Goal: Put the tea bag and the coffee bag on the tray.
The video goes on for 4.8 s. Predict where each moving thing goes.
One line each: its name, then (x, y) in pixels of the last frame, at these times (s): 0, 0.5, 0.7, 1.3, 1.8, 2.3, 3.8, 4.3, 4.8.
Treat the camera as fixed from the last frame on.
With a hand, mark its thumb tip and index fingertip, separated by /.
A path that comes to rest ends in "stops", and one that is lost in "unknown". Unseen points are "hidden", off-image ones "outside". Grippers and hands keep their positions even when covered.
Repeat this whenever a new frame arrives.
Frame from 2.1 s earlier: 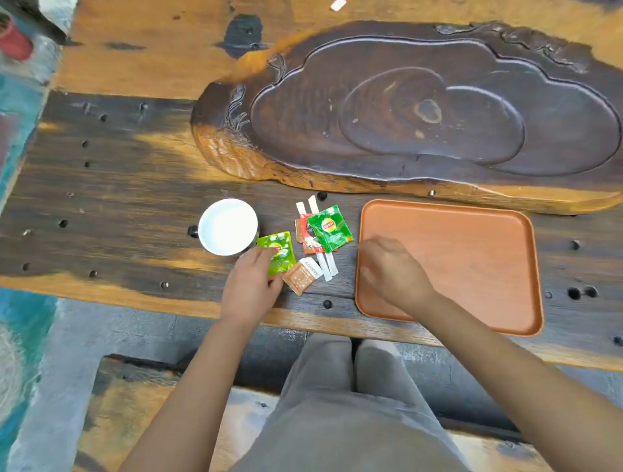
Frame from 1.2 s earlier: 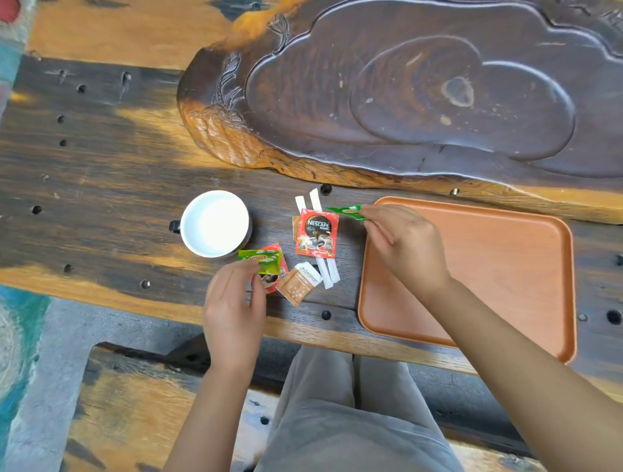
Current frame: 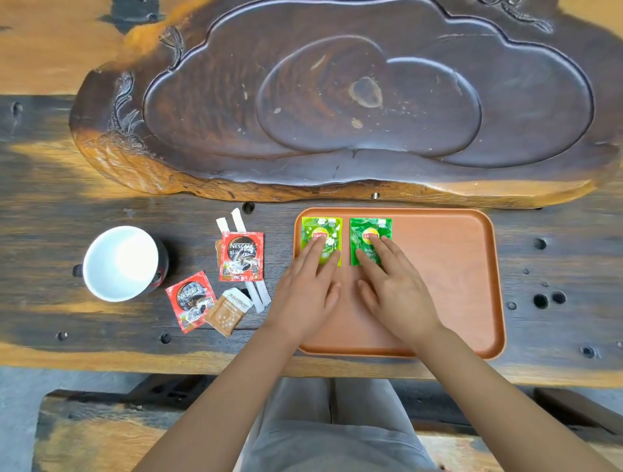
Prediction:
red Nescafe coffee bag: (193, 302) (193, 302) (193, 302) (194, 303) (176, 316) (175, 320) (327, 293) (325, 289) (324, 289)
red Nescafe coffee bag: (241, 256) (241, 256) (241, 256) (245, 257) (247, 263) (255, 274) (386, 284) (372, 291) (374, 286)
left hand: (337, 280)/(334, 253) (333, 273)/(330, 243) (253, 294)/(250, 267) (201, 338)/(195, 311) (184, 339)/(171, 322) (189, 342)/(170, 326) (339, 342)/(338, 305) (337, 337)/(338, 300) (331, 336)/(331, 299)
right hand: (364, 279)/(363, 254) (359, 269)/(359, 245) (329, 270)/(325, 243) (265, 284)/(255, 256) (260, 286)/(257, 265) (267, 279)/(264, 272) (383, 310)/(379, 296) (372, 307)/(367, 291) (370, 299)/(368, 282)

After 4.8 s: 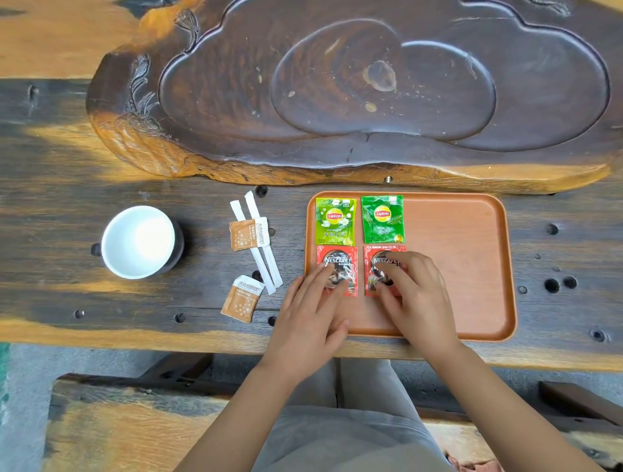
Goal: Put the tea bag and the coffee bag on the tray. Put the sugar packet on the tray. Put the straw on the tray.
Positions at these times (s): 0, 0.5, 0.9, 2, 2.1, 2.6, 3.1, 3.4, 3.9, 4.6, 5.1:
brown and white sugar packet: (242, 299) (244, 297) (253, 292) (348, 315) (348, 316) (338, 312) stops
brown and white sugar packet: (249, 234) (253, 234) (255, 236) (384, 318) (385, 318) (386, 313) (391, 312) stops
white paper-wrapped straw: (254, 249) (254, 249) (254, 249) (254, 249) (254, 249) (254, 249) (254, 249) (254, 249) (240, 236) (262, 238) (436, 257)
white paper-wrapped straw: (267, 248) (267, 248) (267, 248) (267, 248) (267, 248) (267, 248) (267, 248) (267, 248) (262, 230) (293, 229) (479, 251)
left hand: (343, 316)/(344, 280) (247, 304)/(229, 285) (251, 314)/(246, 284) (342, 333)/(343, 321) (346, 345)/(347, 321) (350, 361)/(350, 328) (287, 291)/(281, 273) (256, 247)/(245, 248) (240, 251)/(236, 252) (268, 248)/(268, 253) (417, 253)/(421, 266)
right hand: (383, 280)/(380, 263) (270, 254)/(268, 230) (273, 247)/(264, 233) (400, 329)/(402, 325) (399, 334)/(395, 318) (383, 359)/(382, 324) (358, 310)/(355, 285) (286, 276)/(293, 263) (287, 262)/(286, 253) (305, 249)/(305, 256) (467, 273)/(469, 280)

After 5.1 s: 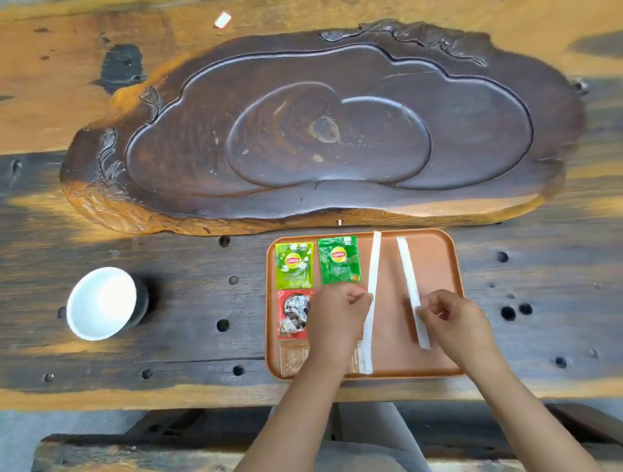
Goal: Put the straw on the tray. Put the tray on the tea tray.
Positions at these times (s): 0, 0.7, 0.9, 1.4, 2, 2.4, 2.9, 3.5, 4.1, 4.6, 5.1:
white paper-wrapped straw: (371, 302) (410, 301) (410, 302) (394, 301) (340, 119) stops
white paper-wrapped straw: (413, 292) (432, 294) (431, 295) (420, 302) (367, 119) stops
left hand: (367, 294)/(371, 306) (407, 333)/(410, 282) (415, 332)/(419, 275) (402, 331)/(404, 273) (407, 334)/(403, 283) (267, 307)/(255, 287) (261, 325)/(279, 310) (219, 320)/(229, 289) (188, 157)/(204, 135) (210, 137)/(227, 123) (212, 133)/(221, 120)
right hand: (420, 308)/(422, 316) (445, 310)/(437, 274) (440, 318)/(431, 280) (433, 324)/(420, 286) (437, 317)/(428, 280) (454, 305)/(466, 278) (476, 319)/(460, 303) (488, 280)/(470, 258) (436, 138)/(423, 123) (416, 114)/(403, 105) (409, 117)/(402, 103)

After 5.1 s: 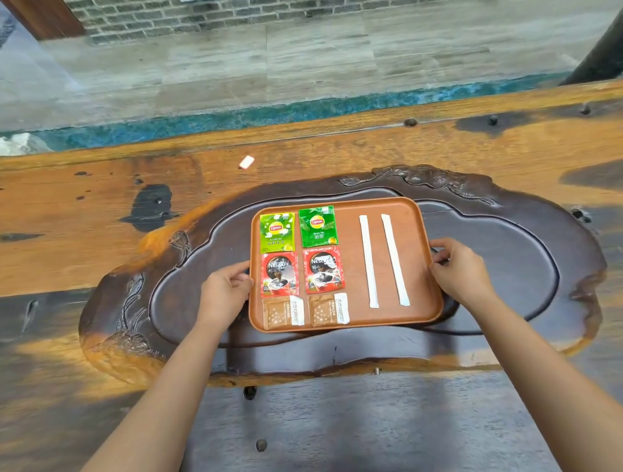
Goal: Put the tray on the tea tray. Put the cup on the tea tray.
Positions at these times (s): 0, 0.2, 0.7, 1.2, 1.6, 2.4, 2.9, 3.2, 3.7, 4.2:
black cup with white interior: outside outside outside outside outside outside (141, 465) (143, 406) (213, 273) (217, 266)
left hand: (246, 277)/(254, 262) (253, 279)/(258, 261) (249, 281)/(255, 273) (251, 410)/(256, 395) outside/(140, 457) outside outside (89, 432)/(93, 459) (170, 278)/(174, 286) (179, 269)/(181, 277)
right hand: (440, 261)/(429, 244) (446, 264)/(434, 246) (439, 268)/(436, 251) (369, 374)/(358, 354) (319, 439)/(305, 405) (323, 440)/(311, 400) stops

